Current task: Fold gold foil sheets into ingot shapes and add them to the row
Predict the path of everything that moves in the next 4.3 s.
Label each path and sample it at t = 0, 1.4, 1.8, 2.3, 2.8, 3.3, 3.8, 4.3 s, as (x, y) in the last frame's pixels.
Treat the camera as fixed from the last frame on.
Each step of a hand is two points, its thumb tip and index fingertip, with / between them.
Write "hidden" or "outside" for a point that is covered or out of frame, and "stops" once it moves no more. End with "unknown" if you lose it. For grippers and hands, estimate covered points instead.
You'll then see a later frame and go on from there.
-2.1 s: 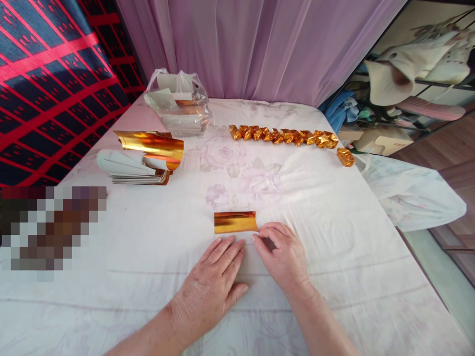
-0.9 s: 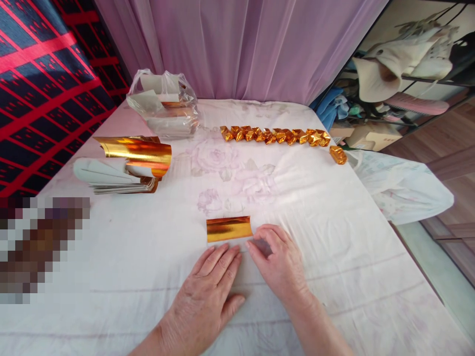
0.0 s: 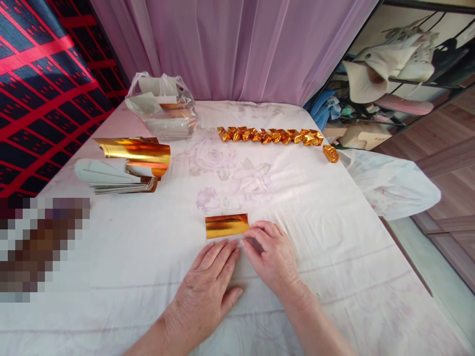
left hand: (243, 288)/(242, 250) (243, 278)/(241, 247) (236, 277)/(233, 247) (214, 280)/(215, 251) (213, 279)/(212, 251) (210, 279)/(213, 254) (213, 269)/(213, 255) (214, 270)/(222, 248)
right hand: (245, 238)/(244, 237) (244, 233)/(244, 232) (244, 233)/(243, 231) (245, 232)/(243, 231) (234, 250)/(225, 241) (246, 262)/(236, 243) (249, 249)/(241, 238) (246, 259)/(238, 243)

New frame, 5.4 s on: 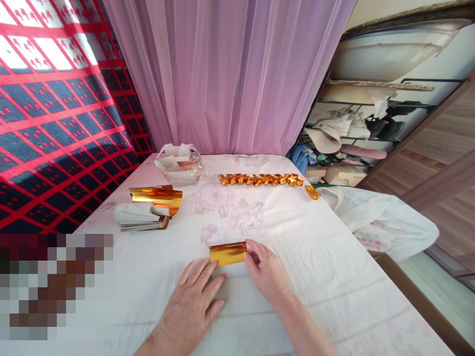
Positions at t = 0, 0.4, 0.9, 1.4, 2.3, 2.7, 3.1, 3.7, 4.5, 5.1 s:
gold foil sheet with white back: (229, 260) (229, 259) (230, 260) (233, 267) (234, 269) (233, 258) (227, 251) (223, 260) (222, 253) (229, 257)
left hand: (220, 299)/(225, 278) (221, 276)/(225, 269) (220, 276)/(224, 276) (228, 288)/(227, 284) (225, 285)/(227, 287) (223, 280)/(234, 265) (228, 284)/(233, 258) (222, 275)/(220, 258) (205, 254)/(203, 255) (217, 275)/(223, 269)
right hand: (248, 254)/(243, 243) (247, 252)/(243, 242) (248, 253)/(242, 242) (252, 265)/(247, 260) (254, 271)/(250, 268) (248, 253)/(243, 239) (241, 251)/(239, 236) (236, 261)/(228, 241) (241, 254)/(242, 239) (247, 259)/(247, 238)

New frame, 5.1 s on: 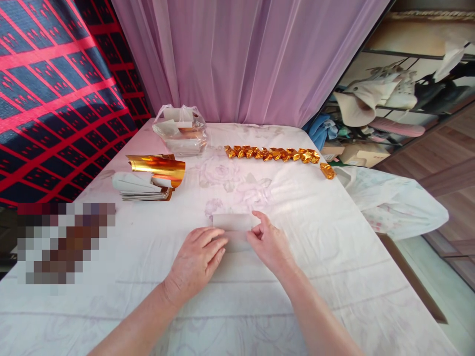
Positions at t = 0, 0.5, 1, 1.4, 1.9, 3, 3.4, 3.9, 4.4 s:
left hand: (221, 247)/(226, 241) (226, 254)/(229, 241) (226, 255)/(230, 240) (227, 254)/(230, 240) (228, 254)/(229, 240) (228, 253)/(226, 238) (228, 252)/(226, 238) (218, 240)/(217, 226) (209, 232)/(208, 232)
right hand: (250, 233)/(251, 213) (257, 246)/(244, 221) (257, 254)/(240, 240) (258, 254)/(242, 244) (252, 240)/(245, 245) (251, 231)/(243, 221) (252, 234)/(244, 227) (253, 237)/(251, 205) (252, 234)/(247, 209)

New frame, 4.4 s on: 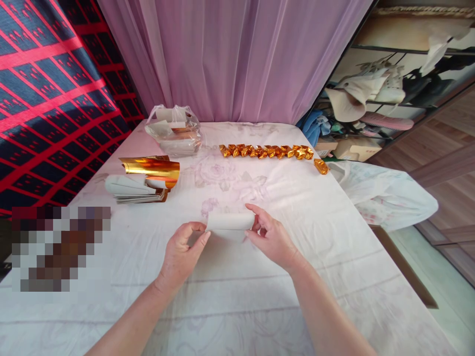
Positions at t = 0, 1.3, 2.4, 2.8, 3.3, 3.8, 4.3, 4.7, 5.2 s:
gold foil sheet with white back: (229, 223) (226, 238) (226, 233) stops
left hand: (205, 232)/(204, 232) (223, 273)/(220, 249) (237, 274)/(237, 254) stops
right hand: (249, 232)/(243, 207) (245, 253)/(239, 249) (242, 236)/(242, 242) (244, 235)/(246, 242) (243, 235)/(247, 242) (242, 234)/(247, 242) (243, 234)/(247, 240) (243, 234)/(246, 230) (242, 234)/(245, 232)

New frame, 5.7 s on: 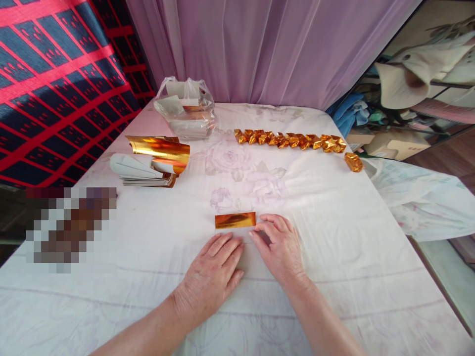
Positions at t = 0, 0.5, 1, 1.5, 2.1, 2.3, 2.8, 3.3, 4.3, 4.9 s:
left hand: (243, 271)/(246, 247) (244, 270)/(246, 245) (245, 270)/(246, 246) (241, 271)/(243, 246) (218, 268)/(223, 246) (215, 266)/(219, 246) (219, 244)/(222, 227) (217, 240)/(219, 234) (214, 257)/(219, 253) (218, 260)/(224, 243)
right hand: (253, 230)/(254, 231) (249, 237)/(255, 232) (259, 235)/(254, 231) (258, 235)/(252, 230) (258, 234)/(251, 228) (258, 233)/(251, 226) (258, 234)/(250, 224) (257, 234)/(250, 223) (255, 233)/(252, 214) (257, 234)/(252, 224)

